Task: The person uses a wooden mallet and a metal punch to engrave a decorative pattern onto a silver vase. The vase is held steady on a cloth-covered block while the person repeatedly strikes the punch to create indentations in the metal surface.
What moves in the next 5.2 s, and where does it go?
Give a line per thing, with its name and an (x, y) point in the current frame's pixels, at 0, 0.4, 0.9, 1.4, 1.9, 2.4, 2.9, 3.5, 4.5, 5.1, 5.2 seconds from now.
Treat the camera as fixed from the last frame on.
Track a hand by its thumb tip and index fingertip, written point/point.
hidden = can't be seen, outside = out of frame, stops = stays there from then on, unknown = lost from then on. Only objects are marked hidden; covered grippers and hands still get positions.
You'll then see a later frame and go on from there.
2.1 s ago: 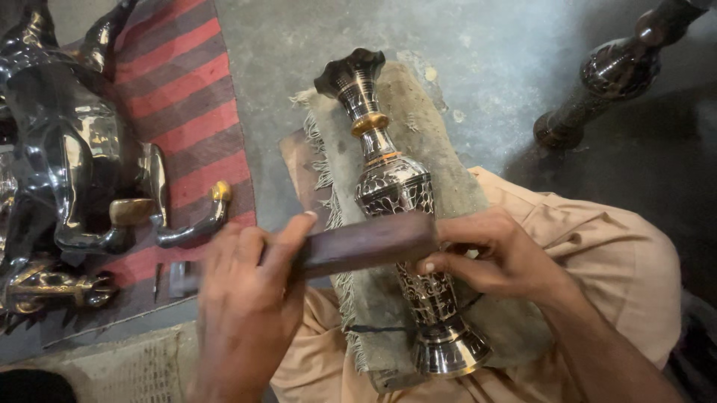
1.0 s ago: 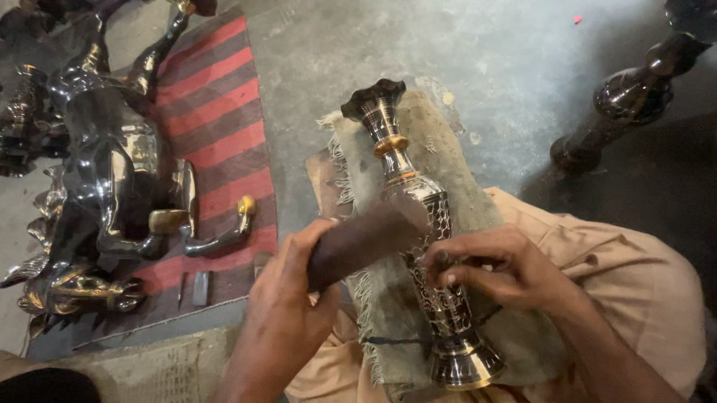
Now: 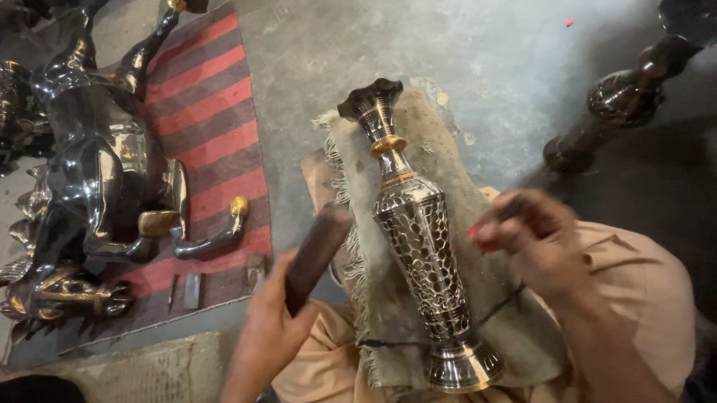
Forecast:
dark wooden mallet stick: (306, 272) (337, 317) (324, 323) (334, 321) (324, 286) (317, 283) (292, 285) (309, 276) (328, 263) (306, 278) (254, 299)
small metal punch: (502, 216) (519, 246) (485, 265) (439, 278) (436, 277) (437, 278) hidden hidden (440, 264) (467, 248) (437, 261)
left hand: (312, 302)/(294, 250) (347, 333)/(336, 286) (512, 399)/(509, 377) (351, 331)/(331, 276) (320, 314)/(313, 257) (297, 304)/(310, 253) (298, 288)/(301, 246) (299, 284)/(309, 237) (314, 287)/(313, 227) (306, 304)/(291, 249) (321, 321)/(288, 270)
right hand: (499, 221)/(490, 210) (519, 248)/(514, 231) (481, 268)/(481, 245) (440, 291)/(431, 260) (439, 288)/(437, 256) (437, 291)/(431, 269) (433, 291)/(427, 266) (442, 287)/(434, 266) (441, 279)/(433, 253) (459, 253)/(451, 235) (438, 279)/(425, 254)

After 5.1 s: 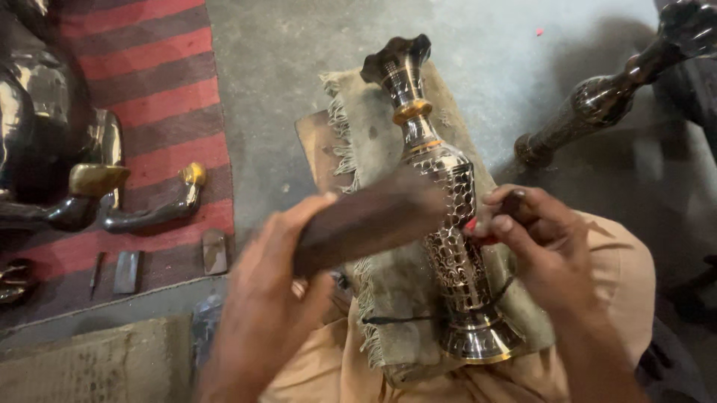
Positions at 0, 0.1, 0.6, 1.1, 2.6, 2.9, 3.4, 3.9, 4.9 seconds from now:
dark wooden mallet stick: (336, 235) (277, 256) (324, 292) (347, 269) (344, 253) (333, 253) (338, 256) (342, 259) (323, 282)
small metal punch: (501, 212) (467, 225) (435, 235) (438, 235) (435, 234) (431, 232) (435, 233) (433, 232) (411, 232)
left hand: (325, 267)/(323, 198) (351, 285)/(321, 223) (345, 324)/(317, 273) (342, 301)/(323, 241) (336, 283)/(318, 225) (334, 279)/(325, 223) (332, 277)/(320, 218) (336, 284)/(321, 224) (353, 306)/(315, 259)
right hand: (492, 216)/(483, 199) (468, 243)/(454, 218) (448, 256)/(421, 232) (446, 253)/(430, 243) (451, 249)/(431, 245) (451, 248)/(426, 237) (451, 251)/(426, 240) (442, 250)/(425, 243) (421, 254)/(398, 228)

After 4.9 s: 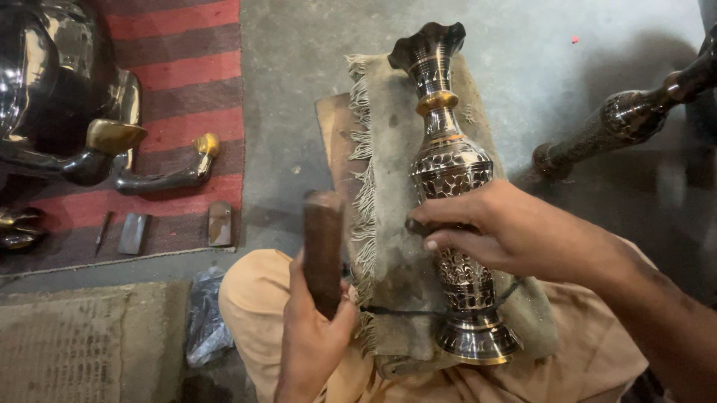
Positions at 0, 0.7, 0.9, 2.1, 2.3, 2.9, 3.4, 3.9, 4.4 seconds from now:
dark wooden mallet stick: (324, 266) (321, 259) (300, 254) (337, 247) (338, 246) (336, 248) (310, 250) (303, 258) (330, 277)
small metal punch: (419, 226) (421, 225) (420, 226) (422, 224) (422, 224) (423, 226) (423, 227) (508, 194) (477, 212)
left hand: (351, 294)/(318, 242) (335, 289)/(308, 243) (336, 282)/(309, 243) (335, 276)/(318, 222) (331, 277)/(318, 222) (332, 277)/(319, 222) (332, 273)/(307, 228) (324, 284)/(298, 247) (329, 305)/(322, 256)
right hand: (427, 249)/(407, 221) (429, 246)/(412, 213) (434, 248)/(412, 217) (433, 240)/(411, 221) (432, 246)/(410, 225) (434, 248)/(405, 219) (430, 244)/(402, 220) (504, 208)/(488, 186) (477, 239)/(462, 212)

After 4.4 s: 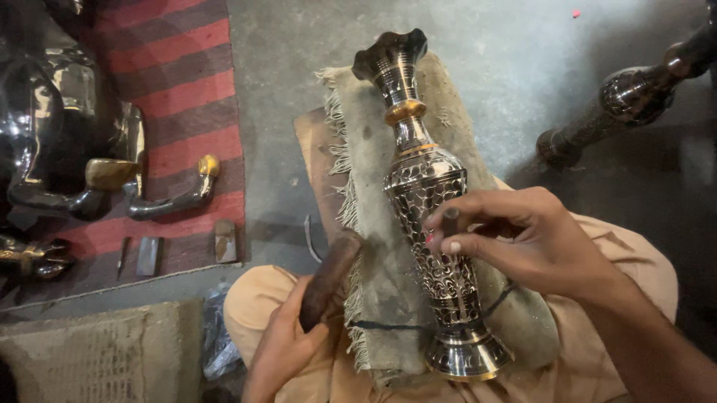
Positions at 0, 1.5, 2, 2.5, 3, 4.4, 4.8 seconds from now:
dark wooden mallet stick: (322, 291) (310, 248) (306, 237) (314, 240) (298, 223) (325, 296) (325, 296)
small metal punch: (448, 224) (416, 227) (415, 222) (423, 225) (411, 219) (548, 169) (556, 186)
left hand: (322, 320)/(313, 271) (303, 273)/(300, 211) (304, 268)/(296, 202) (302, 262)/(290, 199) (307, 267)/(285, 195) (215, 255)/(195, 229) (243, 240)/(208, 229)
right hand: (449, 252)/(433, 225) (422, 248)/(405, 224) (427, 246)/(406, 220) (429, 246)/(410, 218) (420, 242)/(403, 211) (540, 177)/(539, 159) (552, 183)/(552, 171)

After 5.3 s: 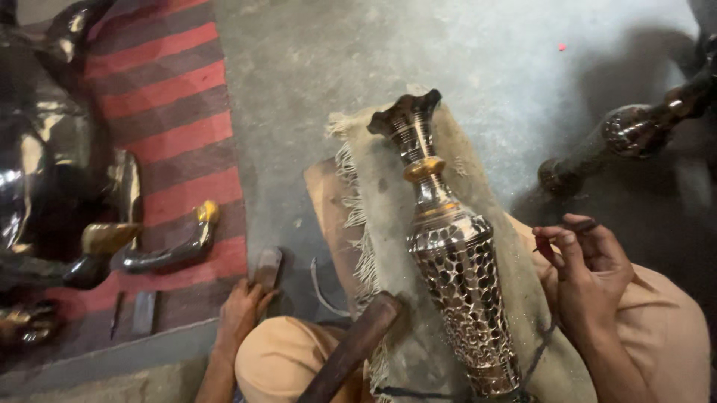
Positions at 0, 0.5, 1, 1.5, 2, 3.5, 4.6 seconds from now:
dark wooden mallet stick: (345, 358) (345, 358) (345, 358) (319, 361) (326, 366) (355, 325) (368, 317)
small metal punch: (569, 229) (568, 231) (577, 258) (476, 291) (460, 304) (459, 302) (470, 301)
brown sharpening stone: (267, 272) (272, 182) hidden hidden hidden hidden hidden
left hand: (281, 287)/(267, 282) (288, 220)/(266, 188) (297, 256)/(296, 236) (346, 390)/(332, 347) (357, 388)/(335, 356) (349, 353)/(328, 288) (339, 340)/(339, 281)
right hand: (566, 230)/(565, 220) (564, 235)/(566, 222) (573, 264)/(569, 241) (479, 318)/(454, 285) (471, 328)/(444, 298) (473, 324)/(450, 310) (478, 322)/(456, 312)

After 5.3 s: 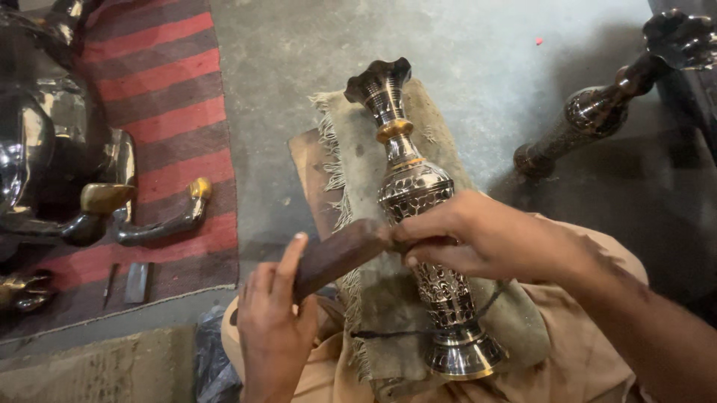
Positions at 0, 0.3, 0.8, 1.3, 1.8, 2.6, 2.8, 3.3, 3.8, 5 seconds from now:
dark wooden mallet stick: (316, 269) (304, 272) (266, 274) (320, 247) (373, 209) (366, 203) (373, 200) (309, 206) (363, 194) (303, 195)
small metal punch: (403, 243) (426, 238) (465, 229) (453, 228) (453, 229) (453, 229) (454, 230) (453, 229) (451, 228) hidden
left hand: (310, 297)/(296, 239) (307, 302)/(287, 248) (327, 299)/(291, 253) (310, 292)/(296, 229) (298, 211)/(352, 159) (303, 204)/(346, 162) (307, 206)/(347, 166) (307, 200)/(343, 160) (302, 202)/(350, 155) (314, 195)/(362, 147)
right hand: (416, 259)/(390, 251) (422, 237)/(402, 228) (455, 244)/(452, 220) (442, 241)/(444, 218) (443, 243)/(447, 223) (437, 239)/(443, 218) (439, 237)/(446, 219) (440, 241)/(443, 216) (440, 238)/(437, 220) (447, 251)/(456, 223)

